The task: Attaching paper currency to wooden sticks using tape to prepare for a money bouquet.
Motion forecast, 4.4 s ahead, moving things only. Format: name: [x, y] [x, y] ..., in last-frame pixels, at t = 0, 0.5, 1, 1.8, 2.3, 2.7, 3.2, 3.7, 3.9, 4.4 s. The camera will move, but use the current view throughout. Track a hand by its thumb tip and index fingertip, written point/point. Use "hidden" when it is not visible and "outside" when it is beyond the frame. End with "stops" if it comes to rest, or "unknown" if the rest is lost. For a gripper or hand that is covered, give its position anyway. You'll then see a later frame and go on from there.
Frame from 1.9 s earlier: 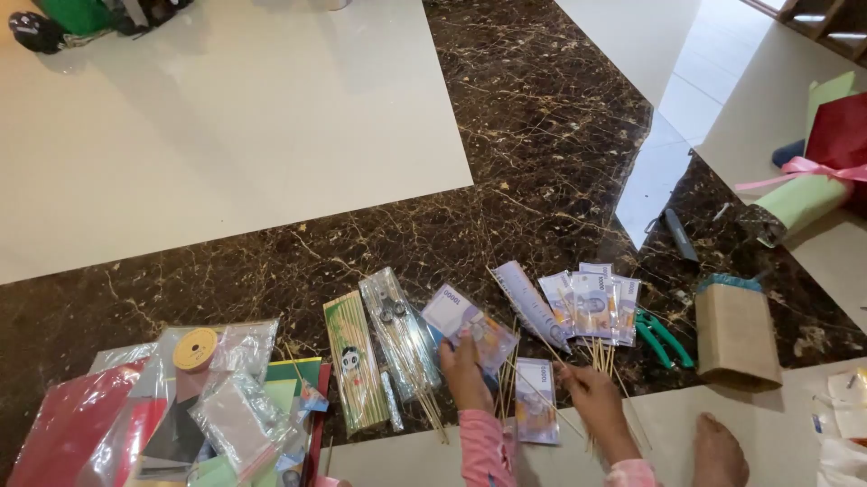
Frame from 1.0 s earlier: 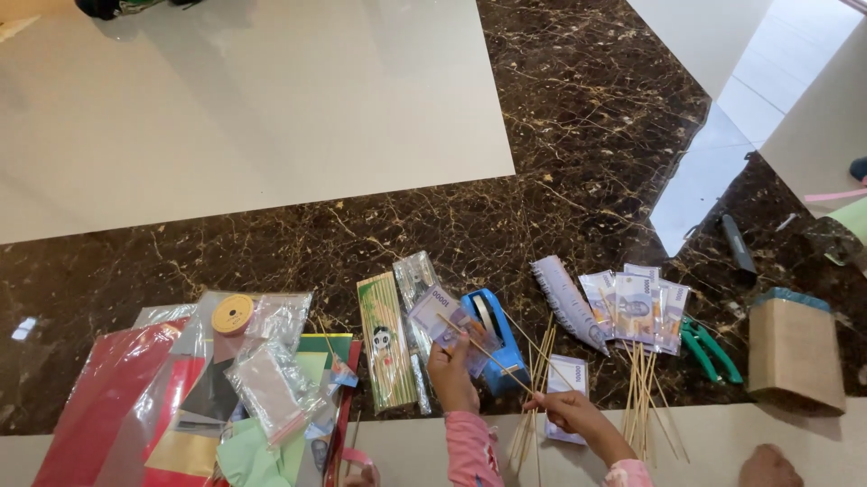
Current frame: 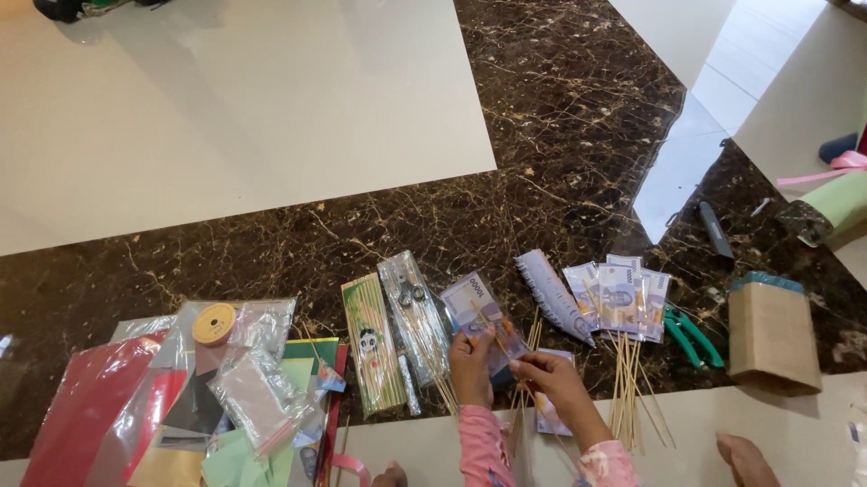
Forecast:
purple banknote in clear sleeve: [484, 322] [468, 328] [457, 338] [451, 342] [458, 344] [489, 345] [537, 350] [538, 348] [537, 346] [554, 349]
thin wooden skewer: [520, 365] [499, 382] [477, 401] [474, 404] [479, 406] [497, 392] [535, 391] [533, 391] [533, 391] [550, 391]
left hand: [489, 332]/[489, 329] [473, 337]/[473, 338] [456, 349]/[459, 354] [454, 349]/[453, 363] [461, 350]/[462, 353] [490, 355]/[489, 350] [537, 361]/[535, 359] [537, 361]/[538, 356] [538, 356]/[536, 352] [553, 361]/[546, 367]
right hand: [516, 368]/[511, 366] [496, 376]/[492, 379] [510, 355]/[515, 356] [509, 375]/[509, 386] [522, 387]/[531, 383] [540, 346]/[540, 338] [547, 334]/[560, 304] [541, 332]/[565, 305] [535, 330]/[576, 300] [550, 328]/[571, 293]

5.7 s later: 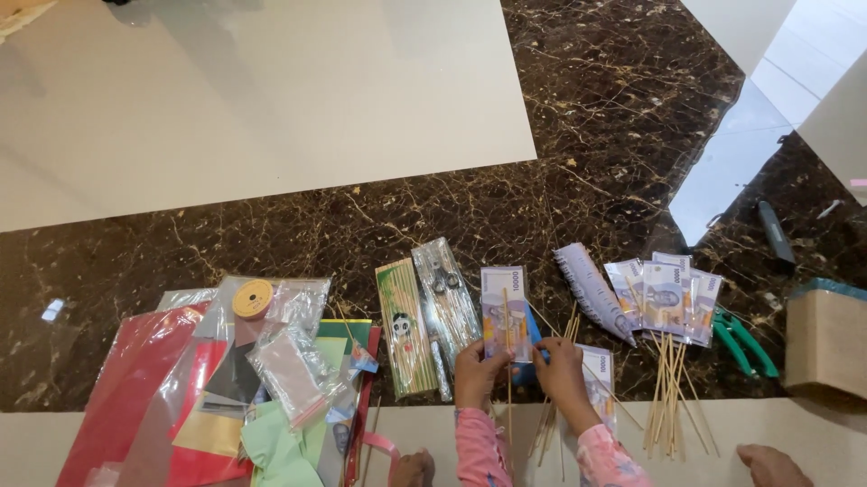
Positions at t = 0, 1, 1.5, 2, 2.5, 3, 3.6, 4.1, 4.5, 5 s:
purple banknote in clear sleeve: [505, 314] [494, 311] [497, 312] [540, 310] [553, 307] [575, 306] [584, 310] [525, 273] [543, 234] [663, 285]
thin wooden skewer: [509, 371] [500, 369] [505, 370] [539, 367] [543, 365] [555, 364] [580, 365] [554, 350] [578, 320] [660, 345]
left hand: [509, 356]/[504, 342] [498, 349]/[495, 339] [503, 349]/[499, 339] [539, 352]/[536, 344] [547, 352]/[546, 341] [559, 355]/[560, 341] [581, 359]/[581, 349] [549, 333]/[544, 321] [517, 325]/[516, 317] [479, 337]/[477, 327]
right hand: [535, 355]/[537, 348] [532, 368]/[537, 375] [549, 368]/[548, 363] [547, 348]/[555, 307] [555, 340]/[569, 311] [569, 339]/[595, 320] [584, 336]/[603, 310] [563, 374]/[560, 352] [591, 360]/[589, 349] [631, 366]/[635, 360]

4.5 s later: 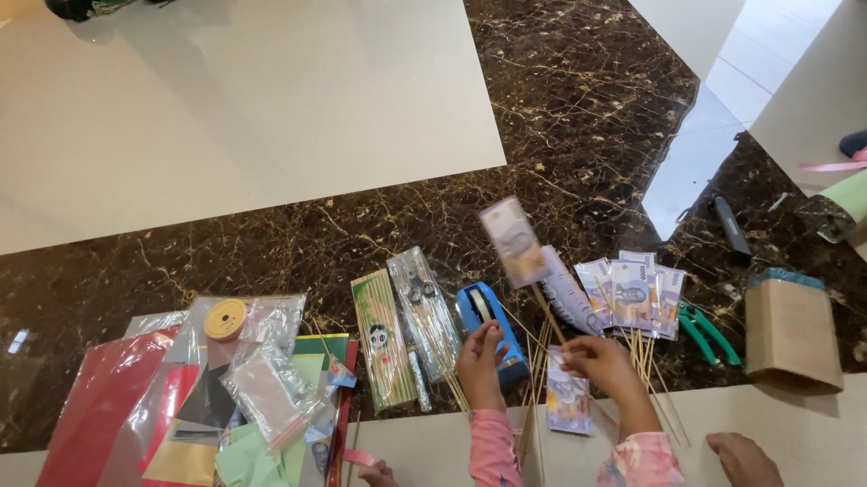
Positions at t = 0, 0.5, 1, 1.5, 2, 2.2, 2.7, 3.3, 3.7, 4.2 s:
purple banknote in clear sleeve: [513, 241] [630, 285] stops
thin wooden skewer: [553, 323] [632, 343] hidden hidden hidden hidden hidden hidden hidden hidden
purple banknote in clear sleeve: [568, 391] [568, 391] [568, 391] [568, 391] [566, 395] [566, 389] [559, 327] [492, 331] [445, 338] [450, 340]
thin wooden skewer: hidden [571, 377] [558, 339] [576, 353] [579, 354] [581, 348] [593, 254] [526, 260] [511, 361] [505, 373]
left hand: [493, 331]/[492, 323] [457, 345]/[454, 335] [451, 351]/[451, 342] [456, 351]/[457, 344] [457, 352]/[458, 343] [455, 352]/[456, 344] [488, 336]/[494, 329] [504, 347]/[493, 332] [455, 349]/[449, 331] [466, 346]/[463, 344]
right hand: [567, 361]/[564, 351] [606, 365]/[609, 360] [582, 384]/[582, 375] [569, 395]/[595, 392] [566, 399]/[597, 386] [580, 388]/[593, 380] [574, 328]/[577, 315] [544, 321]/[536, 316] [521, 364]/[517, 388] [530, 385]/[530, 410]

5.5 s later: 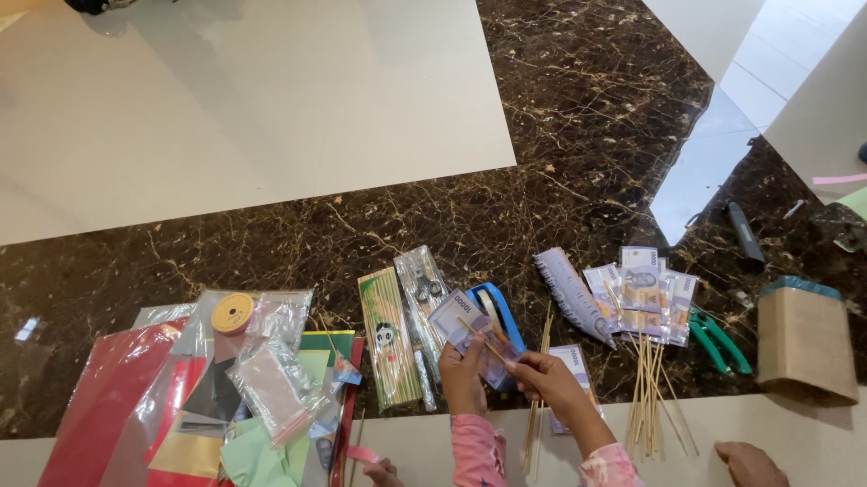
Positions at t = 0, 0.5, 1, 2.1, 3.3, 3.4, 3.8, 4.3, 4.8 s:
purple banknote in clear sleeve: [475, 337] [461, 339] [468, 353] [467, 354] [460, 349] [457, 349] [465, 348] [427, 348] [534, 353]
thin wooden skewer: [519, 373] [506, 381] [498, 405] [498, 413] [502, 402] [501, 401] [508, 407] [491, 389] [536, 404]
left hand: [477, 338]/[477, 334] [465, 340]/[464, 333] [467, 354]/[464, 342] [464, 355]/[463, 343] [457, 348]/[458, 340] [458, 347]/[457, 338] [465, 350]/[465, 342] [426, 348]/[423, 341] [533, 356]/[532, 340]
right hand: [513, 367]/[510, 372] [505, 387]/[497, 385] [526, 357]/[525, 351] [522, 378]/[520, 379] [506, 381]/[501, 385] [507, 381]/[502, 382] [529, 370]/[528, 373] [630, 378]/[625, 376] [566, 346]/[563, 333]

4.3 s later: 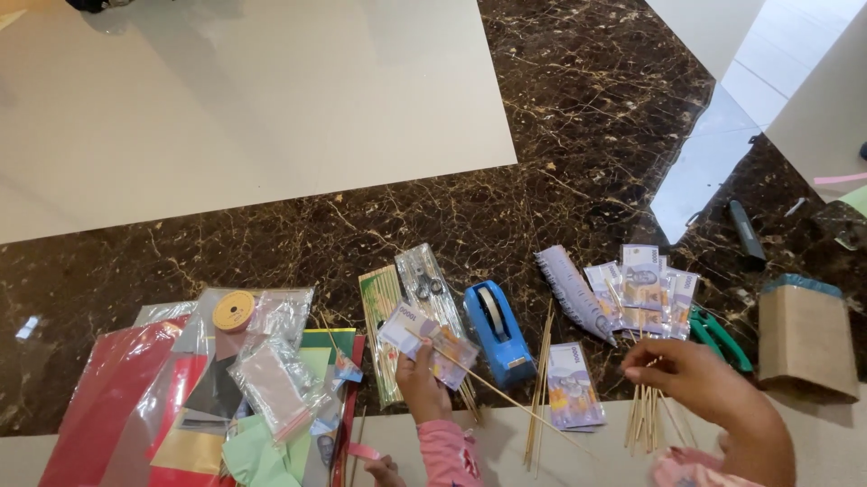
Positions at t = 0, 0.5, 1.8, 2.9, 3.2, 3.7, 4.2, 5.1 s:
purple banknote in clear sleeve: [428, 346] [536, 351] [554, 348] [452, 310] [458, 309] [468, 305] [475, 308] [520, 306]
thin wooden skewer: [492, 387] [536, 402] [557, 409] [471, 371] [472, 371] [482, 374] [486, 371] [526, 370]
left hand: [427, 346]/[424, 339] [534, 355]/[533, 339] [550, 356]/[553, 339] [459, 347]/[459, 338] [464, 345]/[463, 334] [472, 342]/[471, 334] [480, 345]/[478, 333] [523, 348]/[523, 338]
right hand: [632, 377]/[626, 375] [568, 344]/[564, 332] [553, 330]/[609, 276] [515, 354]/[521, 353] [520, 360]/[522, 361] [519, 376]/[518, 379] [534, 382]/[535, 384] [534, 346]/[543, 283]

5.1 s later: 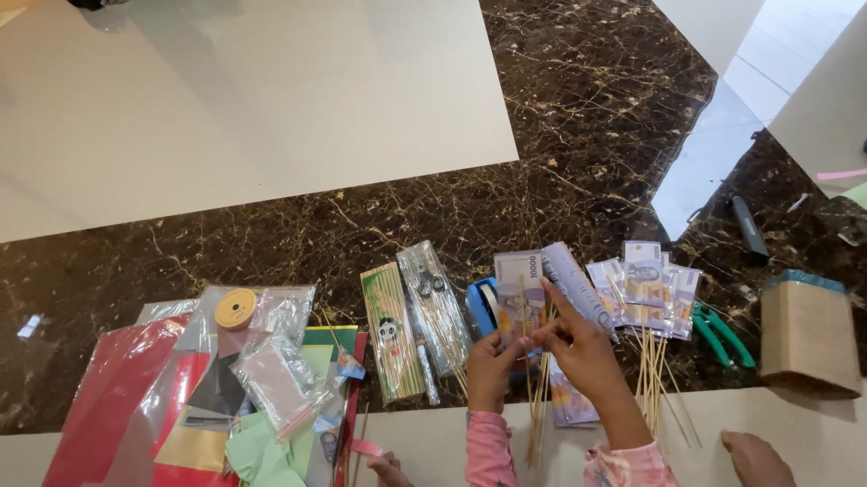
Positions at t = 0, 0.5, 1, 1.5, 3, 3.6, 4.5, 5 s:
purple banknote in clear sleeve: [522, 302] [535, 301] [544, 303] [546, 301] [648, 281] stops
thin wooden skewer: [528, 365] [534, 365] [535, 365] [552, 367] [656, 350] stops
thin wooden skewer: hidden hidden hidden hidden [546, 379] [546, 379] [554, 373] [547, 353]
left hand: [525, 343]/[525, 333] [535, 343]/[535, 336] [538, 344]/[538, 343] [553, 340]/[543, 326] [504, 336]/[505, 326] [477, 340]/[474, 330] [532, 414]/[530, 410] [531, 414]/[528, 409]
right hand: [536, 340]/[545, 279] [543, 336]/[553, 279] [542, 332]/[587, 282] [558, 328]/[592, 284] [648, 354]/[683, 342] [544, 407]/[551, 404] [553, 395]/[552, 396] [551, 391]/[553, 394]

